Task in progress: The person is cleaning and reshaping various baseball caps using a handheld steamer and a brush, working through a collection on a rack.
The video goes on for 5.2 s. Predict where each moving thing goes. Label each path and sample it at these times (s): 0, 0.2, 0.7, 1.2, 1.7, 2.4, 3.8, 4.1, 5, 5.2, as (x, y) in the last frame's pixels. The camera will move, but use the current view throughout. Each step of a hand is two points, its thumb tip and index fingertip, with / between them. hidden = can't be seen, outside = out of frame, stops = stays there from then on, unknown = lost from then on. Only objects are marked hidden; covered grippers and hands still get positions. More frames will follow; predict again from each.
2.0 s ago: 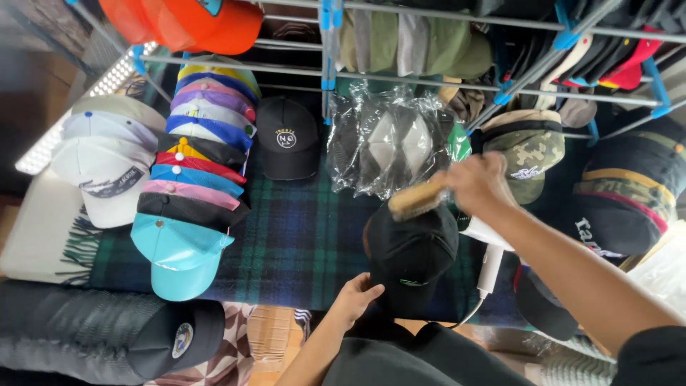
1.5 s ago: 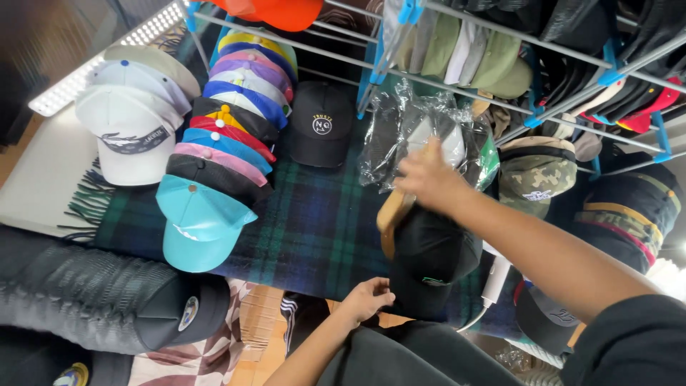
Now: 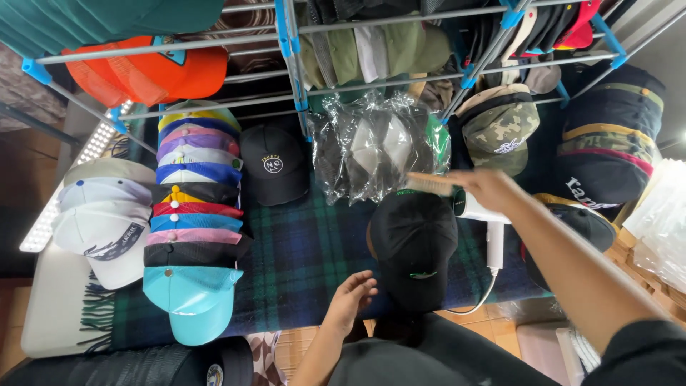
wooden-handled brush: (435, 183) (475, 264) (448, 198) (474, 258) (454, 209) (454, 188) (472, 263) (479, 243) (465, 198) (478, 218)
left hand: (373, 281)/(373, 273) (373, 264)/(373, 257) (431, 213)/(420, 196) (444, 202)/(435, 187) (429, 211)/(409, 187) (431, 212)/(414, 186) (468, 221)/(466, 208) (456, 195)/(467, 186) (406, 140)/(443, 152) (402, 141)/(440, 152)
right hand: (470, 191)/(451, 184) (489, 283)/(483, 273) (463, 232)/(461, 209) (492, 286)/(479, 260) (489, 220)/(470, 207) (476, 213)/(467, 198) (462, 292)/(473, 277) (463, 279)/(480, 261) (473, 228)/(467, 206) (486, 234)/(484, 217)

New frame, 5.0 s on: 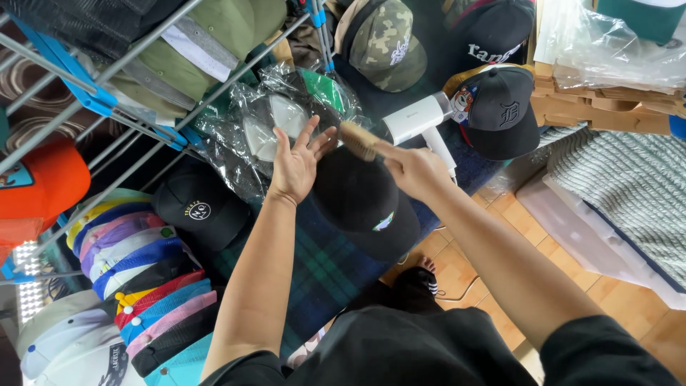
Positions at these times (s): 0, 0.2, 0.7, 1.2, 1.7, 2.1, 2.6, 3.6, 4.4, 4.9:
wooden-handled brush: (366, 142) (392, 149) (346, 250) (441, 227) (426, 253) (358, 213) (391, 211) (416, 255) (435, 259) (362, 185)
left hand: (271, 129)/(318, 114) (268, 132)/(315, 116) (351, 136)/(368, 143) (366, 150)/(366, 148) (363, 151)/(365, 148) (330, 143)/(351, 137) (338, 158)/(341, 147) (342, 160)/(343, 148) (349, 152)/(343, 147) (341, 153)/(344, 147)
right hand: (389, 163)/(372, 147) (406, 159)/(397, 144) (373, 262)/(354, 252) (452, 255)/(452, 241) (443, 283)/(438, 260) (393, 239)/(381, 224) (402, 245)/(405, 222) (426, 290)/(422, 268) (444, 294)/(439, 279) (384, 216)/(378, 210)

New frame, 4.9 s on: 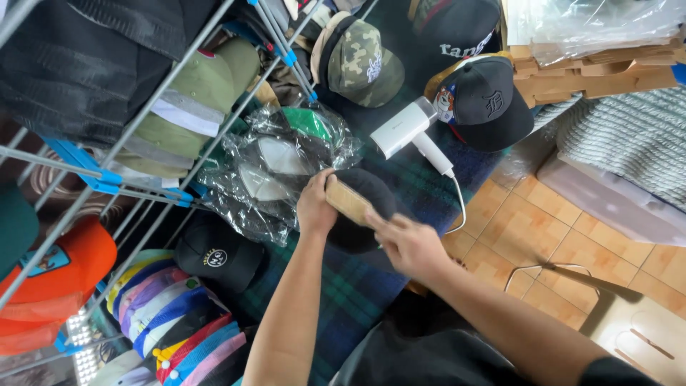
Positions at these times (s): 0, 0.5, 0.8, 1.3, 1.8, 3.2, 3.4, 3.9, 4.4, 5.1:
wooden-handled brush: (354, 205) (409, 231) (411, 210) (408, 218) (352, 271) (279, 225) (270, 280) (250, 265) (394, 201) (406, 182)
left hand: (329, 178)/(332, 171) (329, 177)/(334, 170) (331, 178)/(334, 171) (331, 177)/(334, 172) (331, 178)/(333, 172) (393, 261)/(394, 259) (390, 262)/(392, 261) (390, 270)/(387, 281) (376, 269)/(375, 263) (377, 265)/(373, 257)
right hand: (382, 231)/(374, 226) (417, 262)/(420, 237) (422, 243)/(419, 221) (418, 251)/(419, 227) (388, 284)/(371, 271) (339, 177)/(325, 188) (325, 220)/(326, 237) (297, 222)/(300, 224) (443, 200)/(437, 195) (430, 184)/(432, 183)

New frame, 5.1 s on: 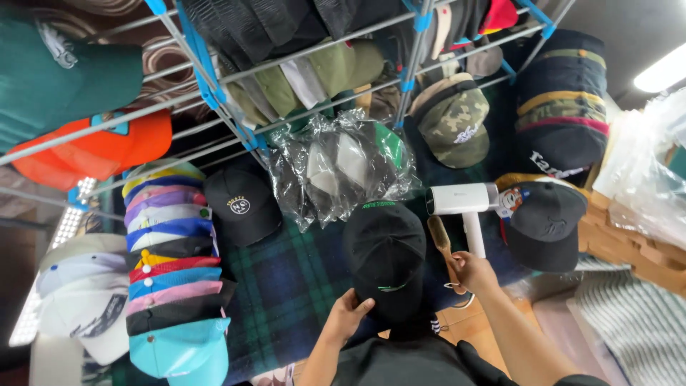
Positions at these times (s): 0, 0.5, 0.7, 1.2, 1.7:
wooden-handled brush: (444, 247) (462, 242) stops
white handheld steamer: (464, 205) (464, 196) (466, 191) (466, 214) (433, 171)
left hand: (373, 299)/(371, 288) (380, 297)/(374, 293) (383, 297)/(366, 292) (391, 287)/(348, 268) (387, 290)/(347, 269)
right hand: (453, 258)/(454, 257) (464, 230)/(467, 223) (471, 228)/(471, 220) (474, 245)/(471, 240) (457, 207)/(452, 178)

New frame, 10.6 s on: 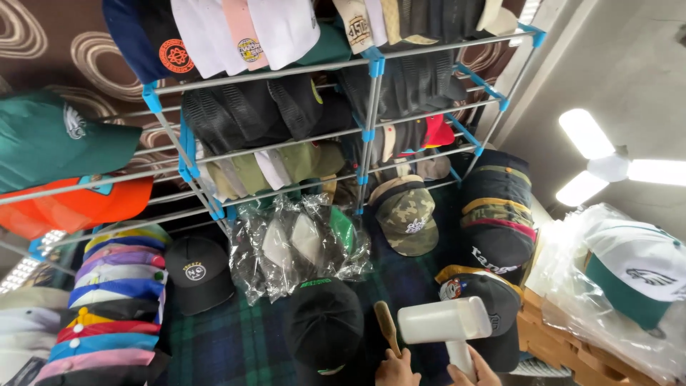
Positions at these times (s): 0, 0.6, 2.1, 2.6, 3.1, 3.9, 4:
wooden-handled brush: (388, 330) (298, 319) (368, 322) (328, 293) (290, 307) (279, 305) (273, 320)
white handheld steamer: (446, 326) (411, 303) (405, 303) stops
left hand: (419, 374)/(404, 354) (305, 355)/(300, 346) (384, 341)/(364, 305) (312, 305)/(319, 296) (287, 338)/(280, 321) (278, 337)/(273, 315) (271, 345)/(269, 327)
right hand: (451, 362)/(460, 343) (411, 325)/(411, 329) unknown

